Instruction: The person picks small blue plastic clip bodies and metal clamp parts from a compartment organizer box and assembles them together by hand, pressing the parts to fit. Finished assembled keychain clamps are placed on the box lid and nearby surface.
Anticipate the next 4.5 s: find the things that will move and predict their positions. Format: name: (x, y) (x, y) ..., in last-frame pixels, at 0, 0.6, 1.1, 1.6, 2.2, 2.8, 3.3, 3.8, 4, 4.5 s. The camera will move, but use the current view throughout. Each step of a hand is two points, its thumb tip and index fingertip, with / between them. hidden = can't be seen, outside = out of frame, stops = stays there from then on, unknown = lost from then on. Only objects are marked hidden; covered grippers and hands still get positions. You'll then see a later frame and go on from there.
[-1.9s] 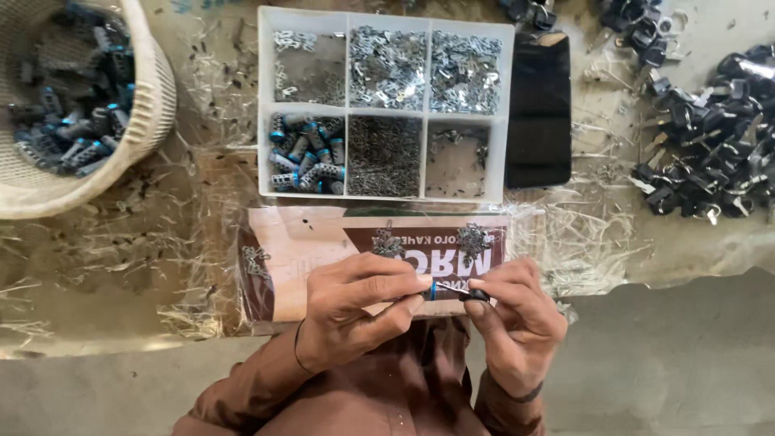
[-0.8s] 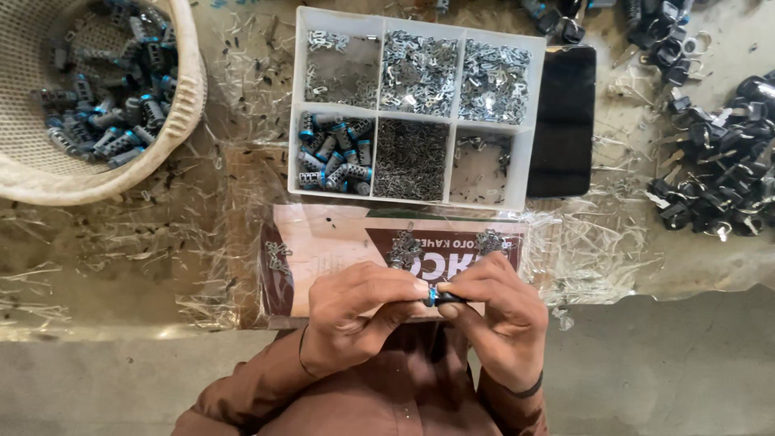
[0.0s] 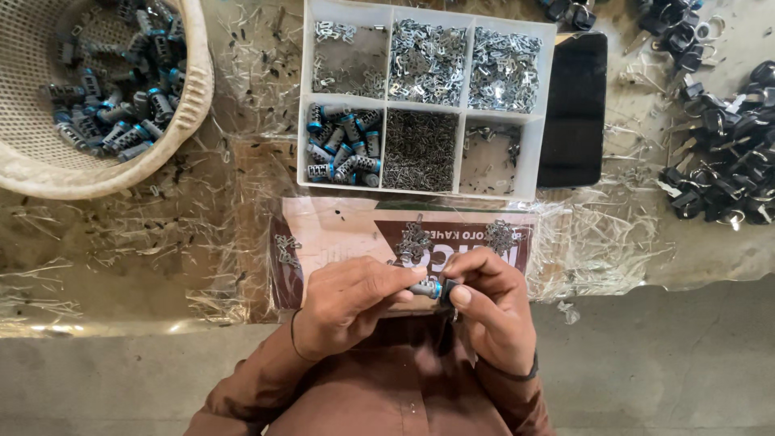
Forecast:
grey lock cylinder with blue cap: (425, 288) (420, 287) (328, 238) (432, 272) (443, 274) (444, 276) (348, 242) (360, 251) (385, 263) (421, 290)
black-headed keys on a ring: (449, 294) (445, 284) (616, 271) (611, 234) (608, 227) stops
left hand: (408, 294)/(417, 270) (414, 297)/(410, 271) (338, 249)/(332, 232) (426, 280)/(435, 260) (436, 286)/(441, 249) (436, 290)/(432, 245) (358, 247)/(337, 222) (367, 255)/(352, 228) (389, 272)/(382, 242) (410, 297)/(414, 278)
right hand: (458, 292)/(453, 274) (439, 293)/(452, 278) (626, 266)/(645, 259) (610, 218)/(618, 209) (449, 294)/(450, 272) (450, 295)/(449, 282) (449, 297)/(454, 290) (408, 320)/(426, 277) (418, 316)/(423, 307) (440, 310)/(447, 306)

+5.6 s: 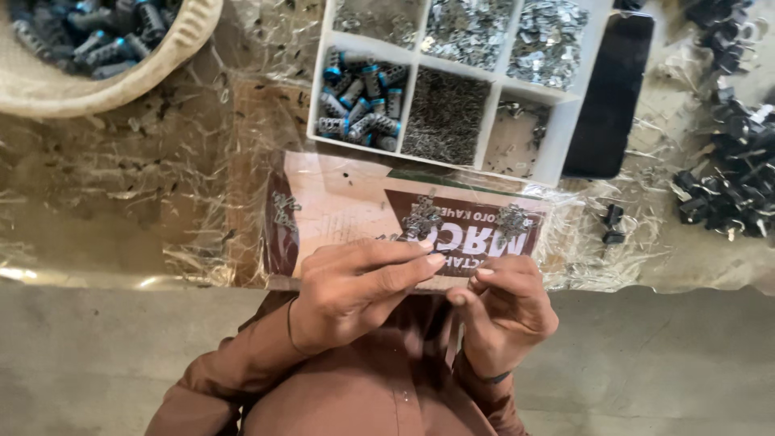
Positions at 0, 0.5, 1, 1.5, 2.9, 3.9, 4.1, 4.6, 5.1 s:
grey lock cylinder with blue cap: hidden (417, 253) (418, 252) (443, 262) (443, 283) (434, 254) (395, 348) hidden hidden
black-headed keys on a ring: (613, 224) (613, 224) (612, 222) (498, 279) (478, 284) (466, 258) (426, 324) hidden hidden
left hand: (411, 279)/(430, 264) (408, 262)/(419, 236) (409, 261)/(424, 244) (427, 265)/(445, 249) (436, 292)/(446, 271) (387, 248)/(380, 233) (314, 210)/(309, 194) (313, 215)/(310, 200) (362, 263)/(370, 246)
right hand: (452, 287)/(482, 272) (600, 227)/(639, 222) (595, 220)/(634, 208) (495, 282)/(522, 272) (472, 291)/(492, 273) (459, 252)/(461, 245) (436, 316)/(430, 305) (485, 278)/(501, 245) (410, 290)/(423, 274)

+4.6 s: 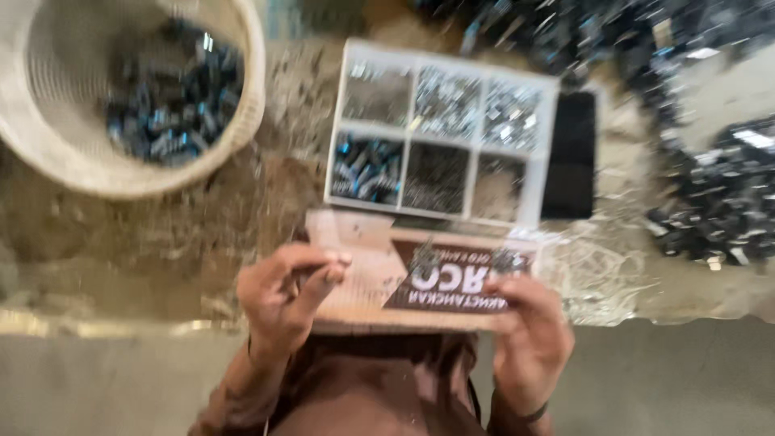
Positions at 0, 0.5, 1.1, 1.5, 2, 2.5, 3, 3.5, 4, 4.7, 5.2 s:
left hand: (333, 267)/(329, 255) (376, 308)/(382, 292) (415, 298)/(405, 284) (395, 284)/(367, 273) (401, 300)/(395, 283) (397, 309)/(414, 284) (395, 310)/(410, 284) (390, 291)/(390, 279) (392, 294)/(392, 281) (392, 302)/(394, 284) (395, 306)/(394, 285)
right hand: (484, 314)/(496, 284) (421, 333)/(432, 316) (447, 329)/(460, 312) (439, 327)/(456, 306) (416, 340)/(433, 306) (420, 333)/(422, 311) (412, 330)/(419, 305) (409, 330)/(417, 293) (408, 335)/(429, 296) (406, 343)/(431, 297) (406, 344)/(431, 298)

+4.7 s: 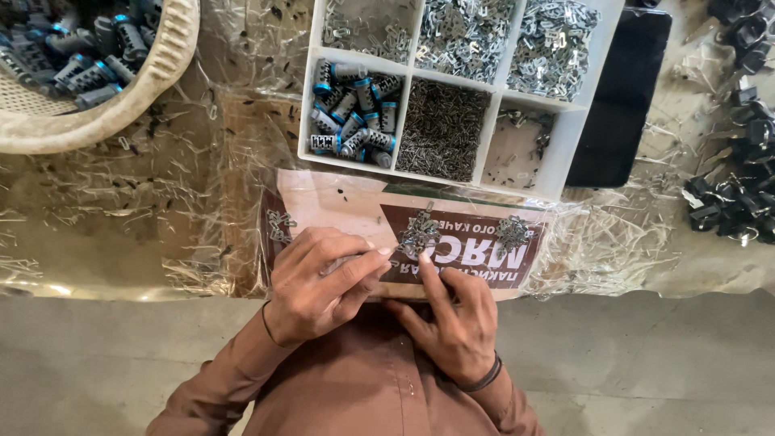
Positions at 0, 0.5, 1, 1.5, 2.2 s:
left hand: (381, 268)/(384, 252) (384, 272)/(384, 252) (386, 288)/(399, 264) (386, 276)/(384, 261) (396, 285)/(398, 261)

